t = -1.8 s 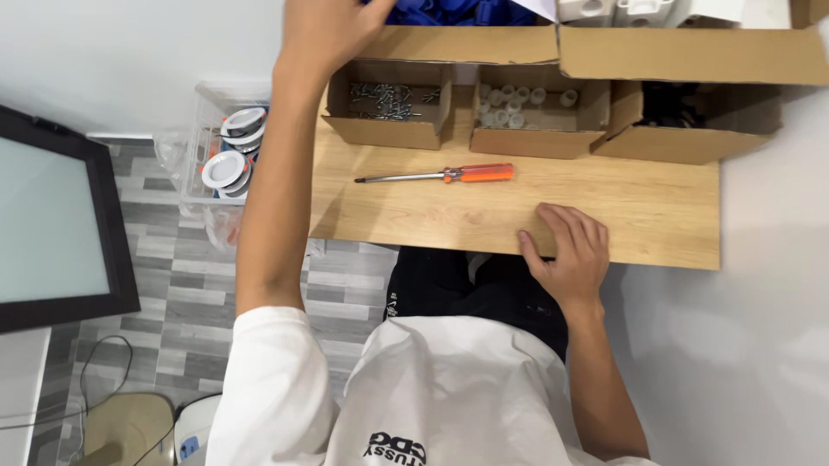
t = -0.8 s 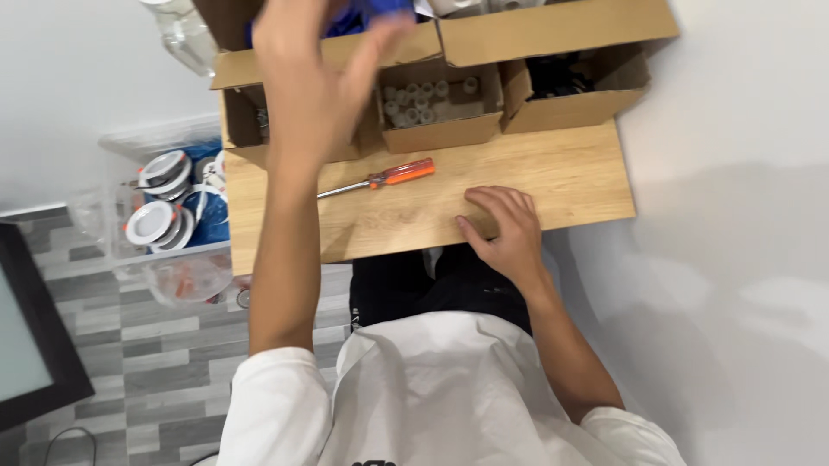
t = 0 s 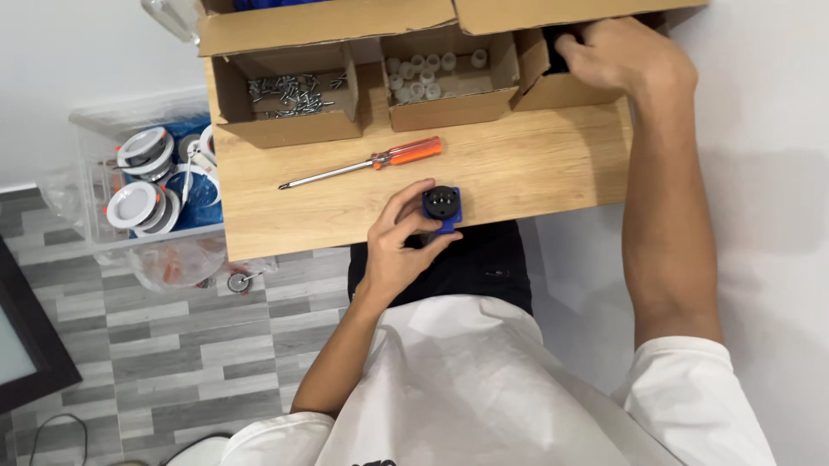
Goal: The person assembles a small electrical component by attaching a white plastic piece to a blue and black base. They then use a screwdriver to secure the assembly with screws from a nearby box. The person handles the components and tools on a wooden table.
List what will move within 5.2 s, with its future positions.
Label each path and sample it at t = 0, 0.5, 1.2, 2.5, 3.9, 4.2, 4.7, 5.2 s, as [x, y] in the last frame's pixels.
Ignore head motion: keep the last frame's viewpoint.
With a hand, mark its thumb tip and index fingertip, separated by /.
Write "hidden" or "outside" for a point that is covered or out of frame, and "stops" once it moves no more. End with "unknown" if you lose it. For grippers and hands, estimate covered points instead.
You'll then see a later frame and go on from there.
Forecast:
black square gasket: hidden hidden [568, 126] [442, 200] [442, 206] [442, 207] [441, 211] [438, 216]
left hand: [458, 234]/[439, 228] [454, 230]/[437, 231] [453, 236]/[427, 225] [426, 209]/[433, 205] [430, 218]/[433, 214] [429, 219]/[434, 218] [424, 222]/[432, 223] [443, 240]/[422, 218]
right hand: [566, 38]/[586, 57] [582, 36]/[603, 53] [584, 135]/[587, 125] [461, 205]/[454, 201] [457, 211]/[451, 208] [461, 212]/[451, 213] [466, 216]/[458, 221] [464, 224]/[459, 226]

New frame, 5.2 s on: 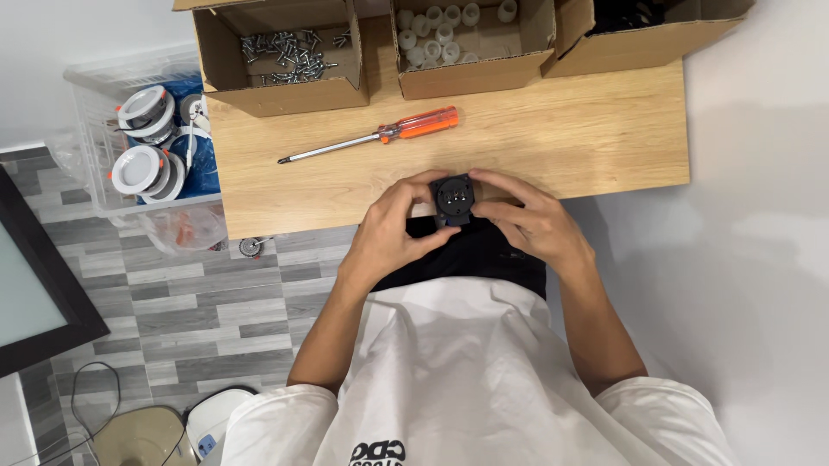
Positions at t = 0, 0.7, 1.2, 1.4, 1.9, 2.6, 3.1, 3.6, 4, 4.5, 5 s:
blue and black socket: [452, 199] [457, 209] [464, 214] [468, 212] [463, 204] [455, 183] [440, 185] [440, 187] [448, 188] [435, 186] [445, 193]
black square gasket: [452, 201] [456, 209] [463, 214] [467, 212] [463, 202] [455, 185] [440, 185] [440, 187] [448, 188] [435, 186] [445, 193]
left hand: [457, 229]/[434, 204] [459, 228]/[439, 208] [463, 231]/[453, 200] [473, 241]/[458, 189] [446, 201]/[450, 190] [444, 204]/[444, 170] [456, 192]/[447, 162] [451, 190]/[440, 166] [459, 193]/[449, 166] [448, 190]/[438, 161] [456, 197]/[447, 164]
right hand: [481, 209]/[475, 212] [483, 205]/[473, 195] [484, 196]/[480, 191] [487, 196]/[485, 187] [488, 202]/[485, 179] [478, 197]/[481, 163] [464, 180]/[468, 151] [480, 204]/[468, 148] [494, 205]/[471, 146] [489, 218]/[469, 153] [496, 212]/[470, 142]

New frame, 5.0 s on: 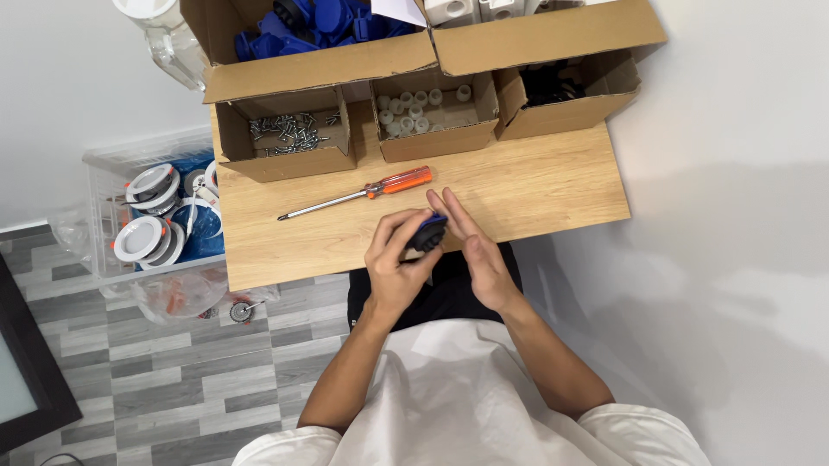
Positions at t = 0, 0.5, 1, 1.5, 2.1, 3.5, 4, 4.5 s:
blue and black socket: [426, 233] [408, 231] [405, 237] [395, 243] [385, 242] [388, 232] [374, 223] [438, 224]
black square gasket: [426, 233] [408, 231] [405, 237] [395, 243] [385, 242] [385, 232] [370, 223] hidden
white plastic housing: hidden hidden hidden [548, 5] [460, 196] [440, 230] stops
left hand: [436, 237]/[426, 208] [424, 235]/[403, 204] [424, 242]/[397, 205] [415, 254]/[382, 232] [402, 265]/[373, 220] [369, 252]/[369, 215] [389, 249]/[353, 202] [442, 246]/[432, 214]
right hand: [468, 241]/[443, 190] [552, 91]/[572, 42] unknown

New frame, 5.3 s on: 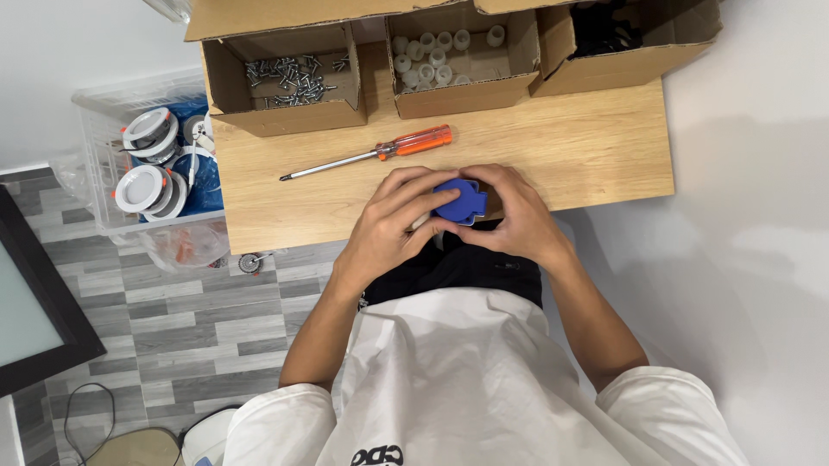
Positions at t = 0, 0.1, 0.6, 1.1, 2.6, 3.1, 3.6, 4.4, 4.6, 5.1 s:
blue and black socket: [459, 202] [459, 202] [457, 202] [458, 202] [458, 204] [458, 205] [458, 207] [457, 204] [454, 205] [437, 209]
white plastic housing: [461, 208] [461, 208] [460, 209] [460, 208] [458, 211] [458, 212] [458, 214] [457, 207] [455, 208] [442, 209]
small white threaded plastic cap: hidden hidden hidden hidden hidden hidden hidden [513, 180] [505, 203] [491, 209]
left hand: [459, 224]/[457, 192] [458, 225]/[457, 192] [460, 225]/[458, 193] [459, 226]/[458, 195] [465, 230]/[455, 202] [464, 231]/[458, 201] [465, 232]/[458, 203] [475, 228]/[460, 193] [474, 229]/[456, 194] [466, 233]/[432, 199]
right hand: [452, 229]/[463, 170] [452, 229]/[462, 169] [453, 229]/[462, 170] [470, 228]/[464, 172] [448, 80]/[444, 58] [430, 36]/[465, 54] [435, 52]/[446, 46] [507, 184]/[504, 165] [496, 208]/[502, 189] [489, 218]/[494, 195]

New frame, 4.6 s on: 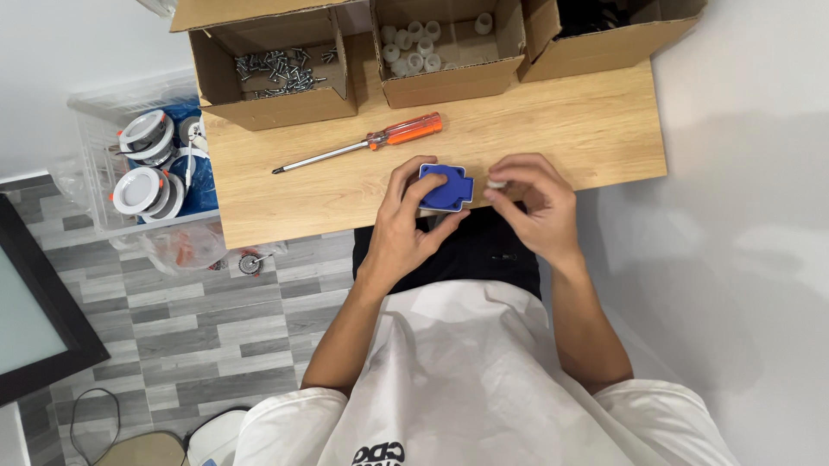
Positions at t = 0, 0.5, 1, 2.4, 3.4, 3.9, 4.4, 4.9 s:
blue and black socket: [444, 188] [427, 191] [434, 200] [439, 216] [435, 214] [436, 213] [428, 208] [432, 205]
white plastic housing: [446, 190] [432, 191] [436, 198] [444, 210] [441, 209] [445, 200] [440, 202] [438, 190]
small white threaded plastic cap: [496, 184] [482, 192] [473, 201] [477, 219] [473, 221] [476, 210] [470, 209] [469, 199]
left hand: [465, 212]/[445, 176] [457, 215]/[421, 180] [461, 221]/[429, 190] [463, 243]/[437, 212] [455, 244]/[438, 207] [461, 236]/[435, 209] [455, 238]/[422, 206] [455, 222]/[429, 202]
right hand: [487, 190]/[492, 170] [480, 201]/[484, 177] [472, 208]/[472, 190] [480, 249]/[490, 211] [465, 256]/[480, 216] [472, 227]/[477, 207] [458, 243]/[480, 199] [473, 192]/[473, 207]

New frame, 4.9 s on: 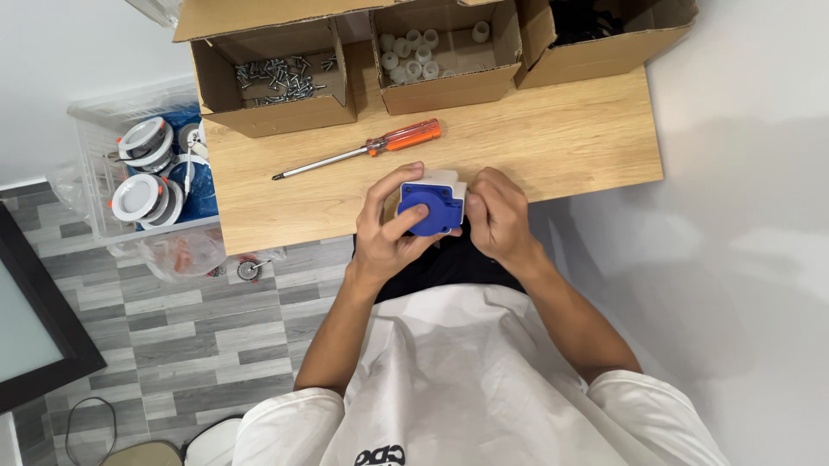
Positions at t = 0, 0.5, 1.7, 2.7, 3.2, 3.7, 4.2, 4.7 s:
blue and black socket: [430, 210] [405, 200] [425, 191] [426, 182] stops
white plastic housing: [437, 195] [417, 198] [425, 195] [425, 188] stops
small white threaded plastic cap: [466, 203] [445, 197] hidden hidden hidden hidden hidden hidden
orange-handled screwdriver: [370, 148] [370, 148] [335, 42] [359, 51] [452, 71] [507, 153] [518, 163] [533, 164]
small metal screw: hidden hidden hidden [270, 55] [305, 81] [354, 160] [367, 175] [386, 184]
left hand: [454, 226]/[427, 207] [442, 219]/[397, 193] [450, 212]/[419, 180] [448, 204]/[421, 171] [388, 187]/[361, 159] [375, 160]/[360, 139] [378, 168]/[372, 159] [389, 178]/[388, 173]
right hand: [470, 197]/[471, 211] [452, 149]/[441, 141] [376, 56]/[365, 31] [408, 62]/[402, 38] [542, 73]/[552, 41] [617, 150]/[623, 123] [628, 157]/[633, 130] [638, 151]/[648, 110]

